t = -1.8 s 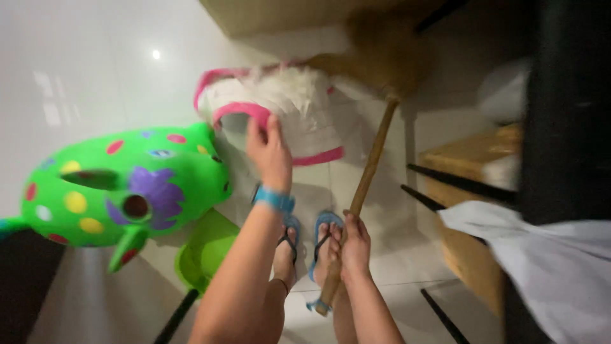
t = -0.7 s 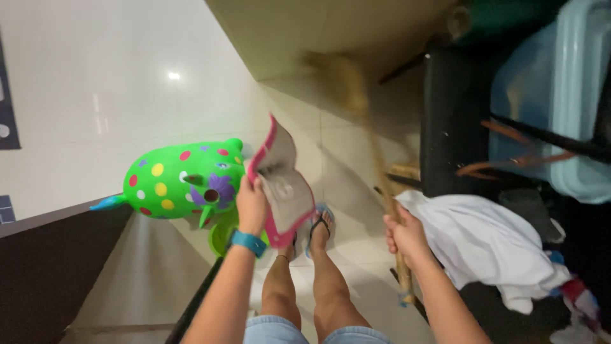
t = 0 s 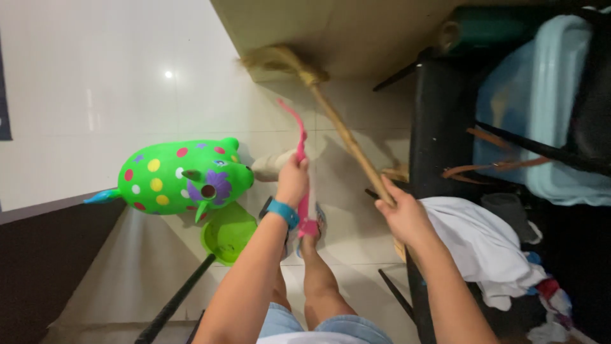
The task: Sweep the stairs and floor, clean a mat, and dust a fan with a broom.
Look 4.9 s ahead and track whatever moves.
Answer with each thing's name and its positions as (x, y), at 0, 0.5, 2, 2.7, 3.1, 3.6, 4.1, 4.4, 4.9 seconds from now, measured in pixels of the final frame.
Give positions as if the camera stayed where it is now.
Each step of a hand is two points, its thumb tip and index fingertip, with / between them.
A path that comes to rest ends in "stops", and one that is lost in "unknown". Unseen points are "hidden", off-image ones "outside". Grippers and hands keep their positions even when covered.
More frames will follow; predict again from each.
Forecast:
straw broom with wooden handle: (336, 122) (347, 128) (284, 145) (363, 191) (368, 199) (327, 215) (295, 236) (269, 237) (182, 206)
beige mat with pink border: (296, 164) (306, 193) stops
green spotted inflatable animal toy: (179, 177) (179, 177) (201, 161) (314, 137) (330, 140) (322, 139) stops
green dustpan with long black handle: (229, 232) (229, 232) (229, 232) (229, 232) (229, 232) (229, 232) (227, 233) (186, 230) (115, 258)
left hand: (304, 160)/(300, 158) (270, 187)/(253, 177) (223, 163)/(216, 162) (348, 150)/(350, 146) (365, 172)/(353, 152) (222, 258)/(208, 250) (174, 304)/(174, 302) (145, 335)/(139, 334) outside
right hand: (378, 202)/(384, 174) (382, 207)/(390, 180) (302, 177)/(304, 161) (354, 223)/(354, 225) (363, 221)/(361, 226) (296, 251)/(294, 253) (323, 268)/(332, 283) (279, 240)/(276, 238) (227, 222)/(234, 243)

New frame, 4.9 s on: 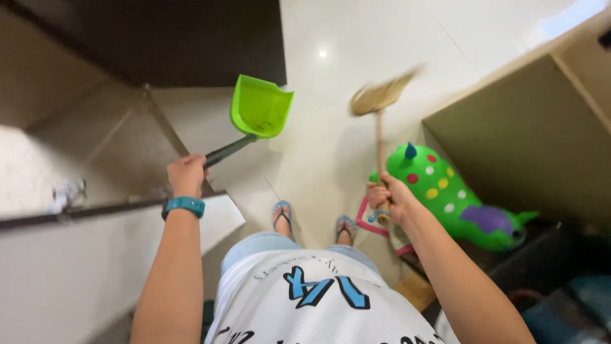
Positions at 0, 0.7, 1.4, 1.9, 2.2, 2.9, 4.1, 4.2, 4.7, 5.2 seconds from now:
straw broom with wooden handle: (380, 136) (307, 174) (310, 169) (259, 162) (273, 118) (242, 89) (319, 153) (312, 174) (391, 88) (437, 84)
green dustpan with long black handle: (261, 108) (208, 150) (220, 133) (191, 127) (187, 131) (219, 143) (231, 119) (241, 121) (288, 130) (320, 124)
left hand: (201, 158)/(202, 157) (185, 215)/(188, 215) (192, 193)/(196, 193) (171, 172)/(175, 172) (156, 180)/(158, 180) (192, 180)/(192, 184) (183, 163)/(186, 164) (191, 164)/(195, 166) (244, 157)/(245, 160) (287, 130)/(286, 133)
right hand: (382, 170)/(375, 183) (314, 210)/(317, 218) (329, 203)/(336, 207) (289, 196)/(294, 204) (290, 150)/(291, 158) (240, 109)/(236, 109) (350, 195)/(347, 184) (360, 211)/(359, 200) (410, 131)/(407, 129) (448, 119)/(447, 124)

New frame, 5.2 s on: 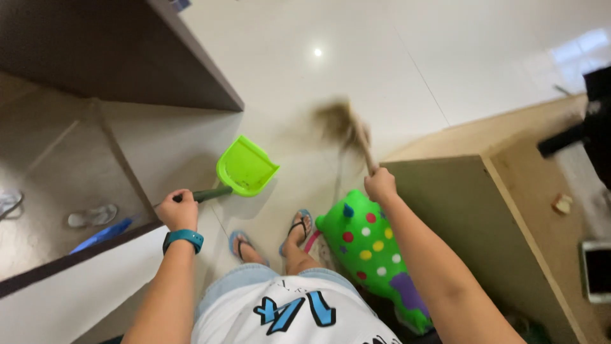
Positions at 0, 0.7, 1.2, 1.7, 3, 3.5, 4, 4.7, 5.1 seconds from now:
straw broom with wooden handle: (363, 143) (404, 110) (373, 49) (238, 63) (176, 69) (153, 43) (187, 16) outside outside
green dustpan with long black handle: (246, 167) (302, 121) (311, 134) (317, 121) stops
white trash bin with gray lid: hidden outside outside outside outside outside outside outside (85, 5)
dark brown door: (110, 53) (110, 53) (110, 53) (66, 79) (26, 183) stops
left hand: (187, 190)/(188, 191) (268, 115)/(264, 113) (305, 102)/(296, 100) (213, 84)/(205, 83) (176, 106)/(171, 102) (132, 99)/(133, 102) (136, 84)/(142, 89) (124, 36)/(125, 42) (82, 44)/(75, 57)
right hand: (369, 182)/(370, 186) (392, 176)/(394, 168) (370, 106)/(371, 103) (264, 91)/(263, 93) (203, 90)/(205, 94) (158, 74)/(160, 76) (203, 42)/(203, 46) outside outside

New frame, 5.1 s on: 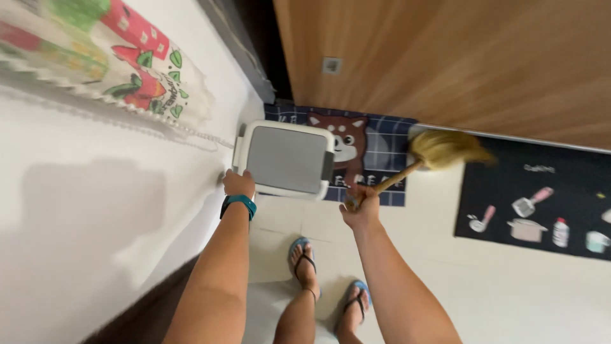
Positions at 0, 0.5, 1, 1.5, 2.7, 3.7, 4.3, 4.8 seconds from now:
straw broom with wooden handle: (406, 172) (402, 176) (409, 203) (441, 230) outside outside (266, 187) (290, 180)
white trash bin with gray lid: (284, 161) (297, 184) (318, 229) (316, 264) stops
left hand: (247, 170)/(229, 172) (269, 199)/(246, 185) (285, 239)/(266, 222) (293, 262)/(289, 260) (343, 328)/(336, 322) (322, 280)/(316, 277) (269, 200)/(269, 200) (269, 199)/(272, 201)
right hand: (360, 188)/(358, 189) (345, 203)/(344, 202) (367, 261)/(366, 245) (397, 316)/(393, 314) outside outside (319, 243)/(319, 253) (334, 237)/(326, 240)

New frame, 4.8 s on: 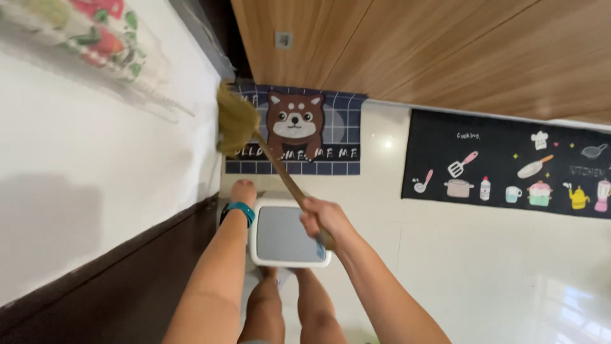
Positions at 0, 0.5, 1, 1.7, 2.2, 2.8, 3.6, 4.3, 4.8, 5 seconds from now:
straw broom with wooden handle: (270, 156) (412, 166) (376, 142) (400, 159) (247, 210) (252, 207) (270, 185) (187, 179) (391, 155) (387, 166)
navy checked mat with cartoon dog: (294, 129) (294, 129) (303, 127) (265, 111) outside (70, 145) outside (48, 88) (230, 42) (291, 74)
left hand: (249, 180)/(252, 183) (251, 165)/(251, 169) (241, 166)/(227, 180) (258, 131)/(253, 135) (43, 49)/(54, 47) (31, 100)/(30, 99) outside outside (211, 88)/(194, 96) (248, 77)/(232, 89)
right hand: (309, 200)/(303, 203) (364, 182)/(369, 182) (308, 160)/(305, 163) (371, 177)/(373, 180) (253, 307)/(235, 312) (277, 263)/(271, 267) (258, 251)/(245, 263) (225, 234)/(222, 246) (366, 200)/(372, 209) (392, 184)/(396, 189)

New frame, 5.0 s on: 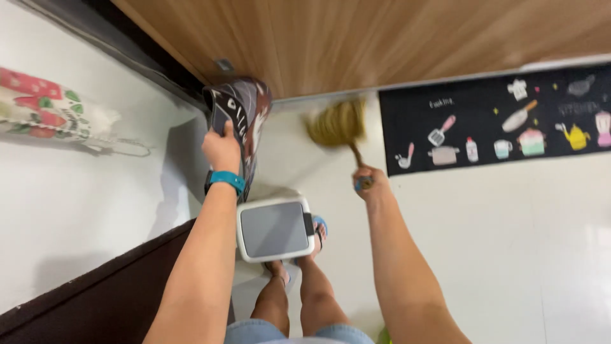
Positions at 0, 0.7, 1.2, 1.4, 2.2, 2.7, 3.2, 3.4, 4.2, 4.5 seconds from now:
straw broom with wooden handle: (355, 150) (371, 167) (404, 111) (385, 161) (359, 178) (358, 152) (313, 174) (271, 222) (376, 291) (405, 313)
white trash bin with gray lid: (275, 228) (275, 228) (275, 228) (275, 228) (280, 216) (246, 153) (217, 154) stops
navy checked mat with cartoon dog: (243, 119) (281, 107) (281, 141) (306, 140) stops
left hand: (229, 122)/(224, 130) (224, 98)/(227, 97) (206, 196)/(204, 189) (234, 227)/(235, 228) (250, 208)/(239, 200) (203, 161)/(200, 158) (226, 180)/(223, 169) (238, 203)/(240, 196) (325, 272)/(322, 268) (366, 302)/(363, 293)
right hand: (363, 162)/(365, 165) (351, 141)/(350, 140) (337, 179)/(344, 176) (340, 204)/(341, 205) (319, 231)/(325, 230) (309, 195)/(315, 194) (294, 226)/(288, 227) (267, 263)/(252, 267) outside outside

